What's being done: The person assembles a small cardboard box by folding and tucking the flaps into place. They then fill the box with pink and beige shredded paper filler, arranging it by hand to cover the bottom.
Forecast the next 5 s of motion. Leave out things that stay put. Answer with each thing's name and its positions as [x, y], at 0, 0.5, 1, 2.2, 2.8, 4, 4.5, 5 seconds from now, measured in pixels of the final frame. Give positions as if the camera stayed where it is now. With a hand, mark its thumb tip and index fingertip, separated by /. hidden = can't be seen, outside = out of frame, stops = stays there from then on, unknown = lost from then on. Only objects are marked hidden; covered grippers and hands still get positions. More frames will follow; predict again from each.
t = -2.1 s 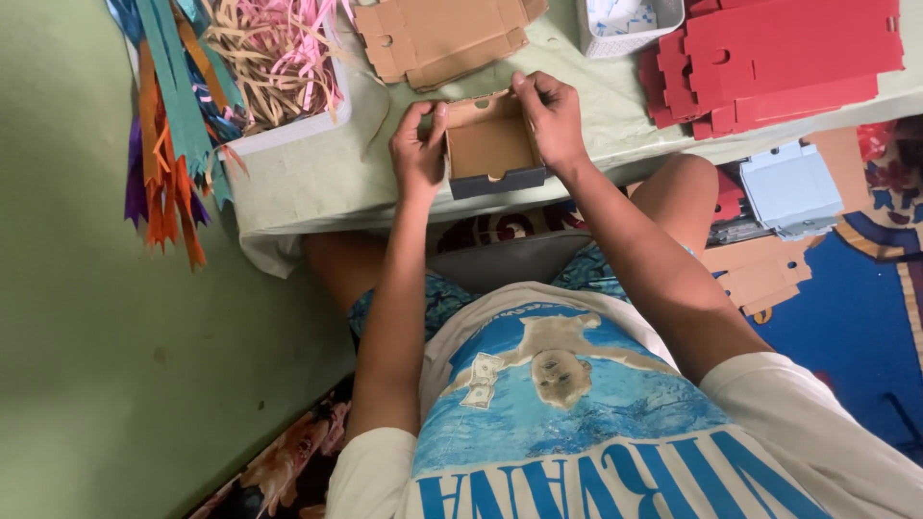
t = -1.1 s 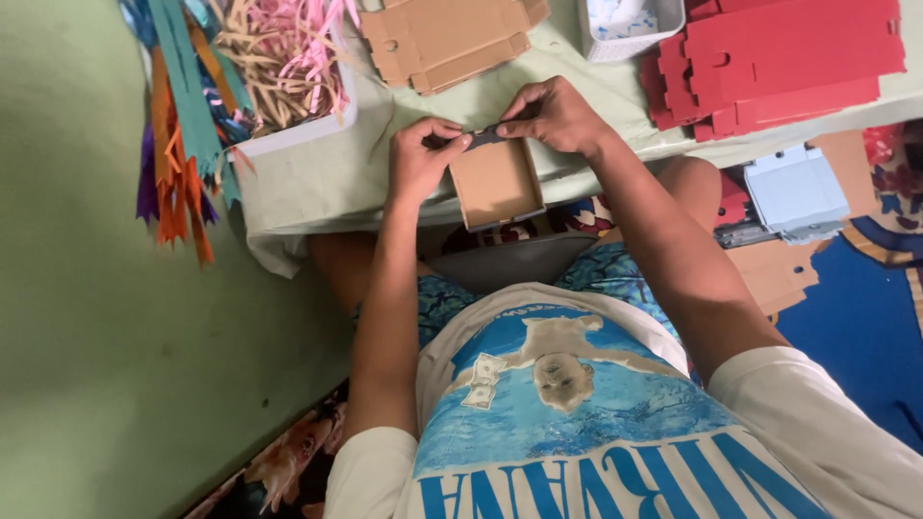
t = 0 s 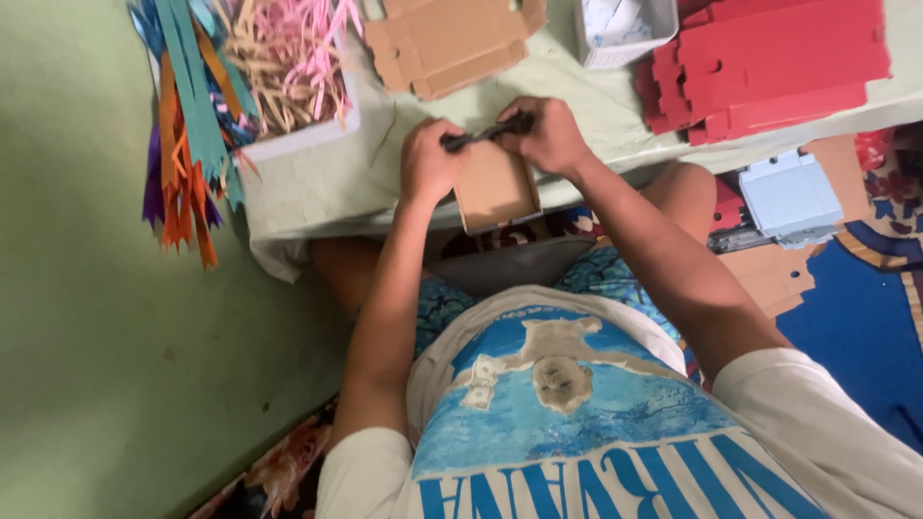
small black cardboard box with brown interior: [495, 182] [496, 165] [483, 162] [500, 135] [495, 110] [530, 118] [489, 115] [500, 106]
left hand: [465, 147]/[462, 138] [423, 161]/[369, 156] [470, 156]/[415, 128] [478, 165]/[441, 146] [477, 124]/[429, 95] [505, 149]/[462, 115] [506, 155]/[424, 115] [492, 148]/[431, 108]
right hand: [503, 141]/[499, 125] [560, 107]/[603, 78] [516, 150]/[513, 86] [500, 162]/[541, 105] [517, 128]/[537, 81] [515, 151]/[562, 89] [504, 163]/[552, 89] [510, 152]/[567, 70]

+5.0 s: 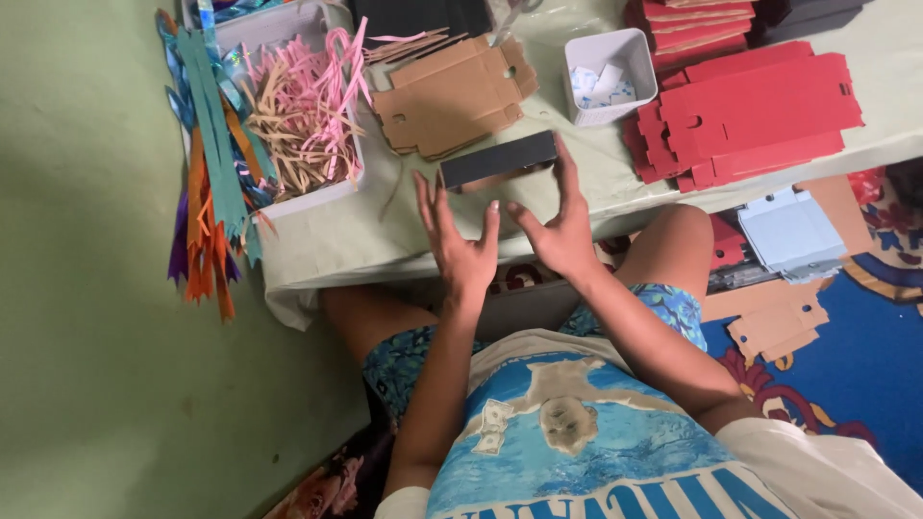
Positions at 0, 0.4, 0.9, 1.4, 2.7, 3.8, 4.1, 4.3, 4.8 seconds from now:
small black cardboard box with brown interior: [499, 163] [499, 174] [498, 177] [483, 166] [485, 188] [502, 166] [454, 156] [467, 158] [504, 177]
left hand: [494, 201]/[436, 167] [496, 212]/[445, 192] [499, 214]/[431, 179] [490, 205]/[432, 172] [474, 222]/[421, 206] [491, 231]/[415, 204] [442, 226]/[372, 211] [439, 229]/[394, 208] [507, 245]/[430, 183]
right hand: [510, 204]/[559, 131] [518, 205]/[551, 154] [526, 209]/[547, 146] [517, 209]/[525, 152] [496, 261]/[557, 152] [501, 223]/[501, 222] [510, 226]/[520, 250] [518, 227]/[562, 154] [509, 232]/[577, 142]

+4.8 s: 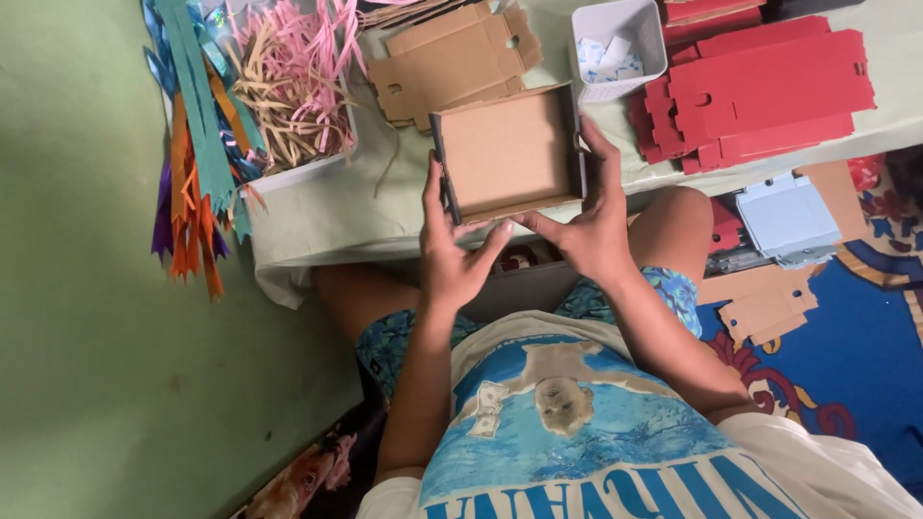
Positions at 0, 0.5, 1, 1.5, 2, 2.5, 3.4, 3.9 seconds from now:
small black cardboard box with brown interior: [508, 153] [453, 221] [480, 193] [470, 118] [483, 113] [489, 104] stops
left hand: [508, 225]/[429, 157] [394, 197]/[394, 194] [445, 178]/[423, 170] [451, 133]/[414, 103] [488, 128]/[423, 84] [503, 151]/[430, 95] [505, 144]/[438, 96] [505, 153]/[427, 96]
right hand: [511, 212]/[585, 117] [500, 243]/[517, 193] [524, 172]/[534, 158] [475, 179]/[524, 68] [482, 165]/[531, 75] [496, 150]/[544, 66] [497, 153]/[539, 63] [493, 160]/[542, 60]

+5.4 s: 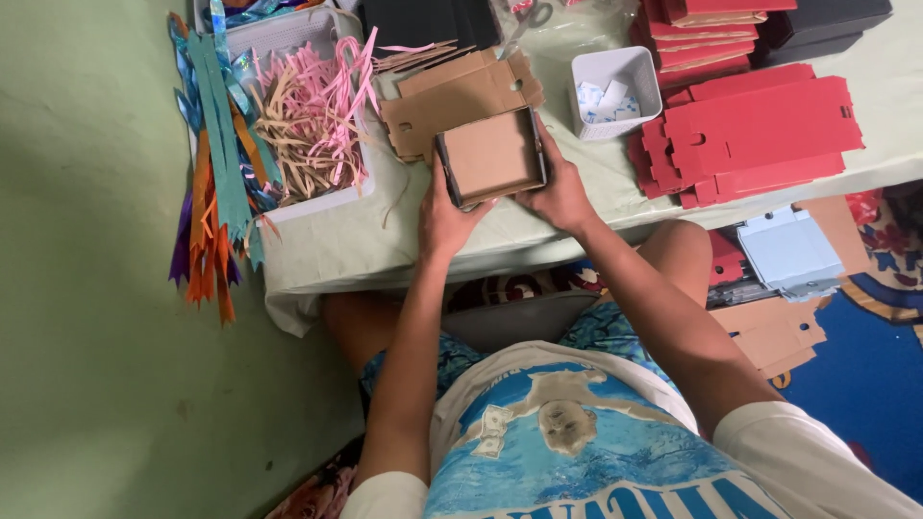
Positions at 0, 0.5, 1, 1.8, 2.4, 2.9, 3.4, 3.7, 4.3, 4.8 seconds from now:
small black cardboard box with brown interior: [490, 157] [481, 174] [488, 190] [490, 198] [488, 207] [488, 190] [489, 189] [491, 189] [481, 196] [481, 191]
left hand: [498, 199]/[434, 142] [448, 181]/[399, 148] [450, 174]/[439, 156] [449, 180]/[428, 154] [432, 191]/[431, 178] [447, 183]/[439, 169] [443, 182]/[440, 173] [442, 185]/[441, 181] stops
right hand: [511, 197]/[535, 113] [509, 198]/[549, 107] [521, 180]/[521, 145] [516, 191]/[518, 148] [529, 166]/[532, 145] [523, 162]/[531, 153] [522, 161]/[528, 153] [525, 157]/[529, 149] [393, 132]/[385, 94] [341, 43]/[329, 33]

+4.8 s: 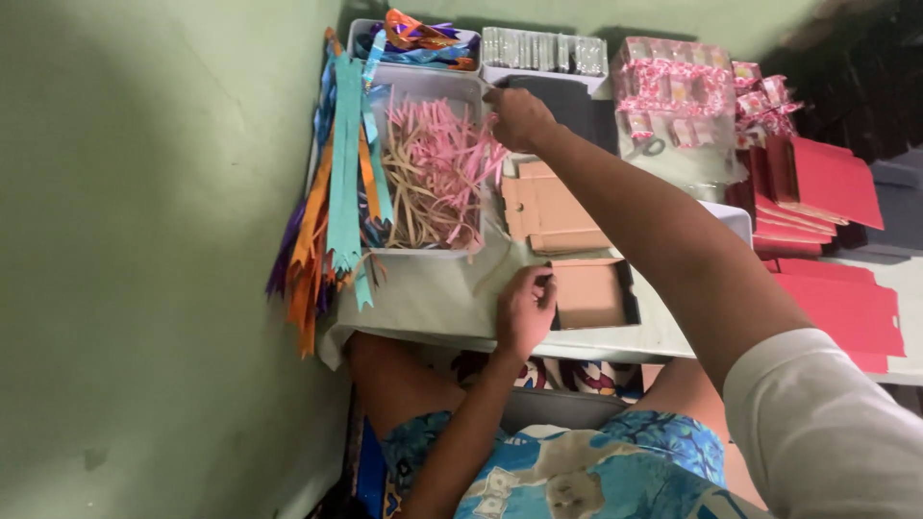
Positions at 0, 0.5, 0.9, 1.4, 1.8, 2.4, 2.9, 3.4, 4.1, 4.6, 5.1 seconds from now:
bunch of pink shredded paper: [476, 141] [472, 80] [460, 63] [504, 83] [502, 110] [585, 163] [646, 202] [638, 236] [627, 281] [651, 289] [676, 272]
left hand: [551, 281]/[549, 274] [554, 280]/[551, 273] [553, 278]/[542, 264] [551, 235]/[524, 223] [464, 152]/[445, 124] [471, 185]/[428, 147] [600, 233]/[595, 228] [603, 253]/[623, 248] [619, 243]/[595, 261] [633, 256]/[638, 284] [654, 285]/[649, 271]
right hand: [494, 116]/[481, 102] [491, 40]/[498, 59] [509, 55]/[523, 53] [522, 52]/[548, 46] [517, 63]/[517, 54] [625, 91]/[616, 103] [712, 138]/[693, 163] [649, 228]/[639, 231] [630, 294]/[618, 258] [659, 292]/[660, 256] [672, 274]/[683, 236]

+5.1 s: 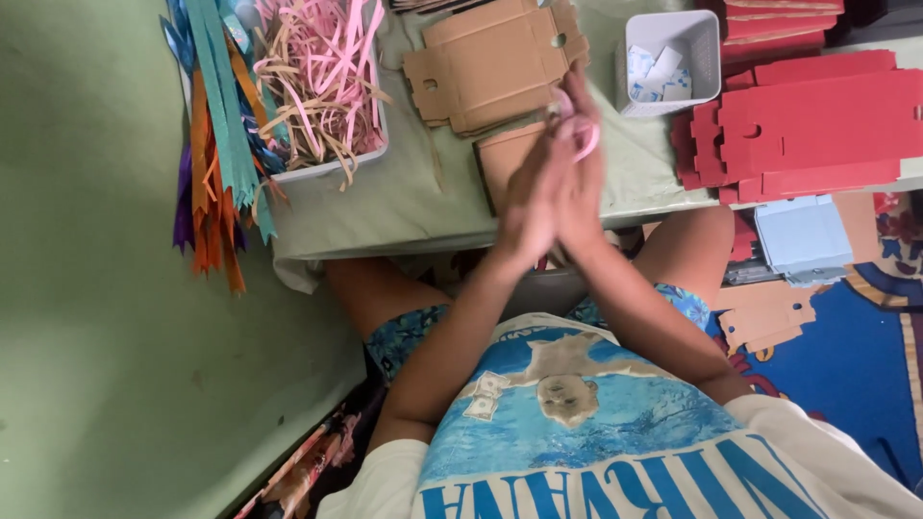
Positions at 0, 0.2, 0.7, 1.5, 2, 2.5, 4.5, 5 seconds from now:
bunch of pink shredded paper: [574, 128] [592, 137] [536, 142] [523, 159] [554, 151] [543, 151] [560, 136] [574, 150]
beige paper strand: [436, 160] [436, 160] [436, 160] [436, 160] [461, 144] [496, 122] [571, 116] [588, 119]
left hand: [555, 150]/[556, 133] [571, 157]/[565, 133] [510, 167]/[500, 153] [518, 165]/[515, 155] [452, 137]/[430, 124] [489, 133]/[481, 107] unknown
right hand: [556, 134]/[571, 80] [589, 119]/[570, 149] [554, 136]/[556, 122] [513, 159]/[506, 129] [535, 127]/[528, 128] [514, 142]/[522, 100] [536, 116]/[529, 131] [557, 127]/[551, 153]

